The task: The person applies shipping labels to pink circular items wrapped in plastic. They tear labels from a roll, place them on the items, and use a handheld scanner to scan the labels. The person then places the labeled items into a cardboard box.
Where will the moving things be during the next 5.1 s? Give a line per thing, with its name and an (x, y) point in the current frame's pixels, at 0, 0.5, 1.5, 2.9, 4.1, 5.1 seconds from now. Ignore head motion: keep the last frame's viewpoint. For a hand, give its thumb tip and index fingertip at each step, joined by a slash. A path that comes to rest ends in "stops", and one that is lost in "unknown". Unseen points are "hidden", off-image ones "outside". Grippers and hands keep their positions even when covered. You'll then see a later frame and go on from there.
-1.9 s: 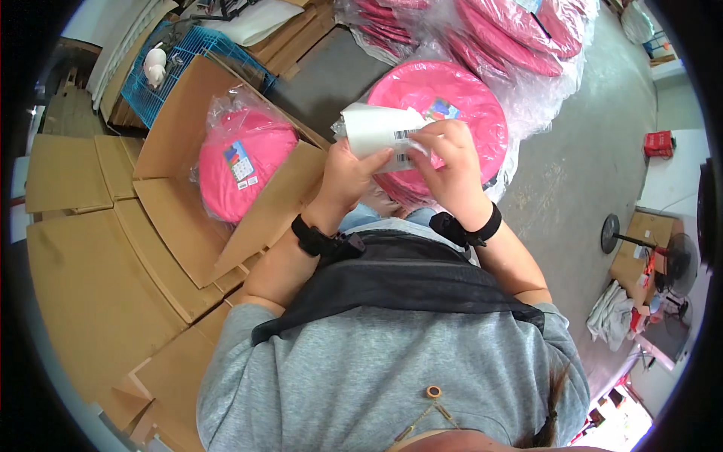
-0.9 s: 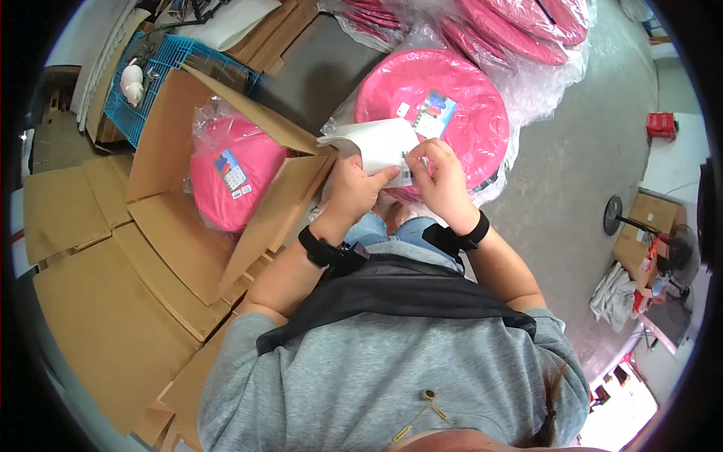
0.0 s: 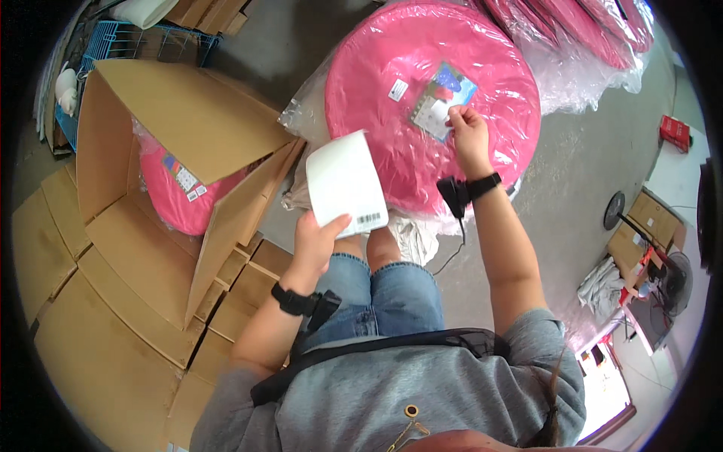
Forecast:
white barcode label sheets: (345, 183) (313, 165) (309, 162) (311, 189) (172, 362) (169, 368)
plastic-wrapped pink disc: (433, 107) (433, 107) (433, 107) (432, 108) (517, 181) (112, 203)
small barcode sticker: (442, 111) (412, 68) (412, 76) (405, 69) hidden (114, 222)
left hand: (348, 216)/(347, 202) (331, 231)/(329, 220) (327, 229)/(324, 218) (324, 251)/(317, 235) (188, 378)/(177, 367) (180, 376)/(175, 370)
right hand: (452, 107)/(448, 111) (416, 75)/(418, 72) (413, 92)/(414, 79) (415, 190)/(405, 190) (612, 261)/(615, 238) (101, 205)/(100, 194)

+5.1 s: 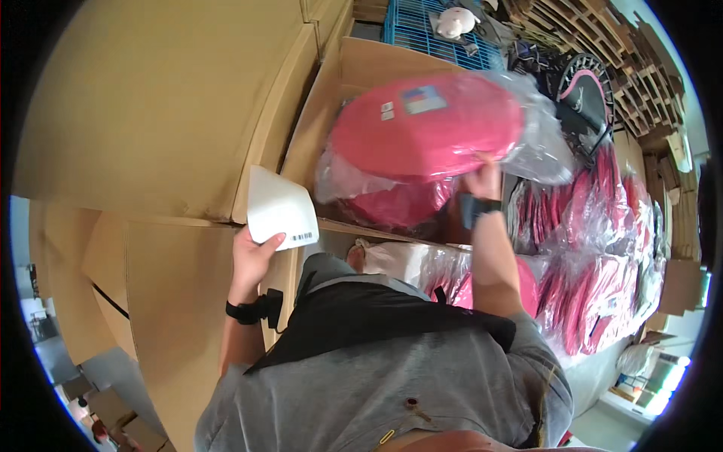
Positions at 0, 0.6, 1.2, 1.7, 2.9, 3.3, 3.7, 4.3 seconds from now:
white barcode label sheets: (280, 210) (367, 167) (543, 259) (564, 333) (549, 373) (557, 363) (567, 363) (567, 367)
plastic-wrapped pink disc: (427, 124) (404, 159) stops
small barcode sticker: (386, 107) (377, 150) stops
small barcode sticker: hidden hidden hidden hidden (538, 372) (552, 365) (560, 367) (562, 371)
small barcode sticker: hidden hidden hidden hidden (537, 390) (551, 383) (565, 375) (565, 377)
left hand: (281, 233)/(277, 220) (351, 214)/(352, 202) (515, 283)/(520, 271) (531, 355)/(533, 343) (554, 365)/(548, 366) (561, 355)/(556, 358) (559, 359)/(554, 359) (553, 372)/(555, 369)
right hand: (481, 157)/(479, 150) (452, 284)/(450, 276) (480, 400)/(480, 399) (552, 354)/(552, 342) (557, 377)/(560, 369) (557, 383)/(565, 382) (550, 376)/(557, 375) (552, 379)/(558, 377)

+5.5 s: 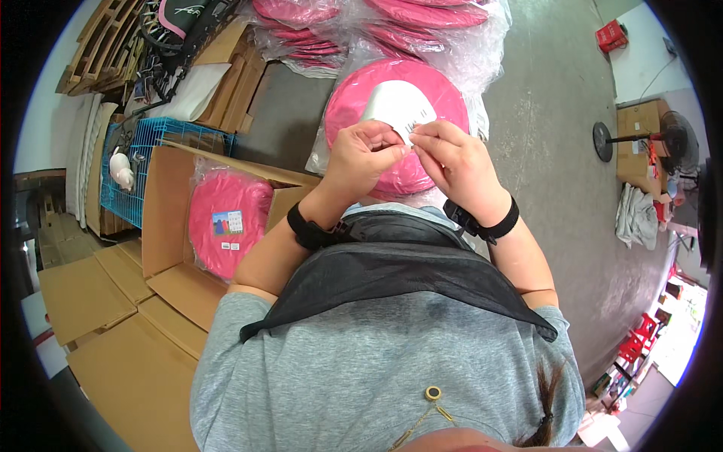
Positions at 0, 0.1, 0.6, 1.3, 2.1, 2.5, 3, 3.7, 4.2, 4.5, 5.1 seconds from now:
white barcode label sheets: (400, 110) (399, 110) (397, 113) (395, 112) (386, 111) (380, 118) (368, 152) (371, 247) (368, 241) (368, 237) (372, 234)
small barcode sticker: (412, 128) (413, 129) (410, 131) (405, 132) (402, 134) (394, 139) (404, 126) (363, 110) (363, 118) stops
small barcode sticker: hidden hidden hidden hidden hidden hidden (386, 164) (391, 262) (392, 260) stops
left hand: (403, 148)/(405, 146) (404, 148)/(405, 145) (402, 152)/(403, 146) (399, 153)/(400, 150) (397, 152)/(397, 148) (401, 152)/(394, 147) (357, 184)/(356, 173) (368, 276)/(368, 269) (370, 274)/(369, 266) (369, 271)/(369, 264) (367, 266)/(366, 256)
right hand: (423, 153)/(419, 141) (424, 152)/(420, 140) (419, 151)/(414, 143) (418, 154)/(411, 144) (418, 153)/(411, 144) (409, 152)/(406, 146) (419, 122)/(413, 123) (368, 110)/(368, 108) (370, 127)/(365, 118) (369, 125)/(368, 107) (402, 201)/(402, 205)

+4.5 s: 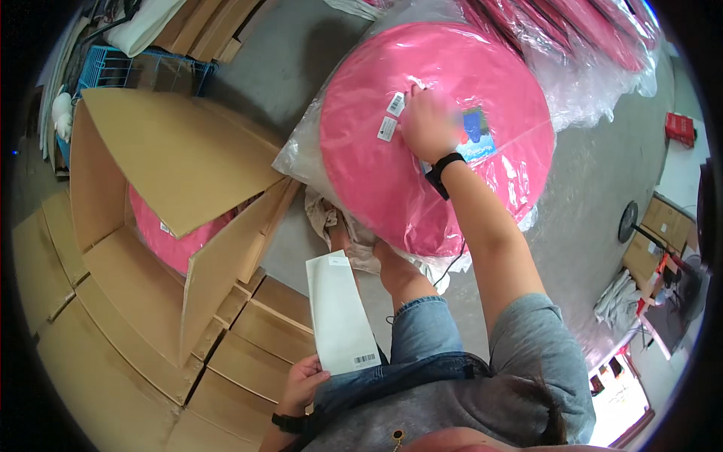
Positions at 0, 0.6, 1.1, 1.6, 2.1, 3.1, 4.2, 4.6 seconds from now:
white barcode label sheets: (341, 314) (348, 326) (313, 335) (227, 373) (141, 370) (137, 391) outside outside
plastic-wrapped pink disc: (436, 138) (436, 138) (444, 136) (493, 136) outside (172, 230) stops
small barcode sticker: (396, 104) (396, 104) (399, 95) (450, 65) (194, 348) (192, 244) stops
small barcode sticker: (364, 359) (367, 365) (326, 375) (246, 394) (133, 364) (135, 385) outside outside
left hand: (331, 374)/(333, 355) (329, 378)/(331, 356) (291, 385)/(292, 363) (220, 401)/(217, 385) (141, 384)/(133, 373) (151, 406)/(141, 396) outside outside
right hand: (400, 123)/(410, 93) (405, 252)/(403, 258) (433, 221)/(414, 213) (555, 215)/(545, 197) unknown

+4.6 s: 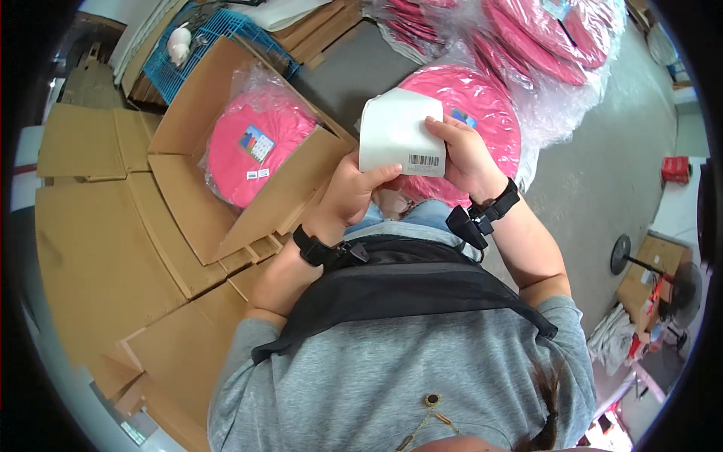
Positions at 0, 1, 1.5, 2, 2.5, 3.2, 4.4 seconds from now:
white barcode label sheets: (401, 134) (409, 114) (401, 125) (362, 182) (362, 189) (363, 199) (362, 183)
small barcode sticker: (424, 162) (436, 130) (444, 111) (445, 104) (435, 109) (433, 112) (432, 116)
left hand: (397, 167)/(401, 148) (424, 134)/(424, 118) (401, 141)/(401, 132) (365, 211)/(364, 208) (363, 218)/(361, 215) (363, 224)/(362, 220) (359, 226)/(359, 221)
right hand: (431, 116)/(414, 117) (439, 142)/(441, 135) (458, 109)/(457, 111) (449, 112)/(450, 114) (438, 120)/(439, 118) (426, 127)/(440, 109) (439, 195)/(425, 197)

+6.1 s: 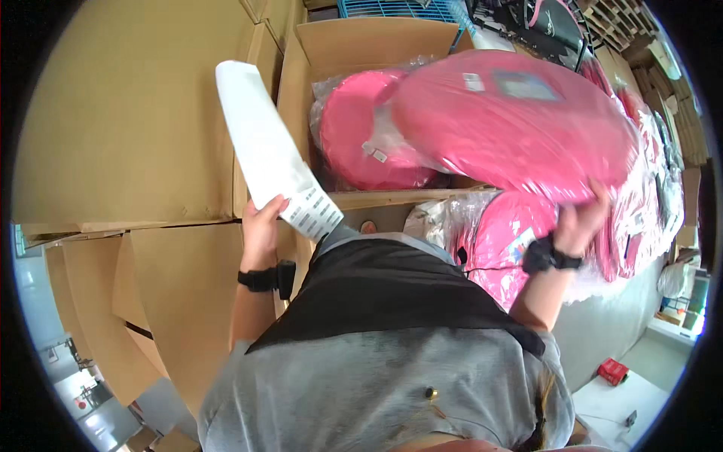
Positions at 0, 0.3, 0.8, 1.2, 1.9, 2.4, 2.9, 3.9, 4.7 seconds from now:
white barcode label sheets: (269, 153) (262, 169) (395, 119) (475, 188) (460, 188) (477, 174) (439, 157) (381, 141) (457, 171)
plastic-wrapped pink disc: (514, 124) (401, 102) (424, 122) stops
small barcode sticker: (471, 78) (362, 95) (366, 103) (369, 111) stops
left hand: (280, 195)/(281, 187) (273, 216)/(271, 207) (379, 170)/(384, 162) (462, 195)/(467, 189) (448, 173)/(447, 169) (440, 166)/(444, 160) (327, 86)/(335, 99) (392, 76)/(397, 100) (438, 175)/(450, 153)
right hand: (592, 194)/(594, 174) (438, 137)/(434, 138) (432, 197)/(443, 148) (491, 201)/(492, 185) (479, 198)/(477, 186) (495, 191)/(500, 179) (540, 192)/(541, 186) (431, 199)/(428, 170) (485, 161)/(479, 153)

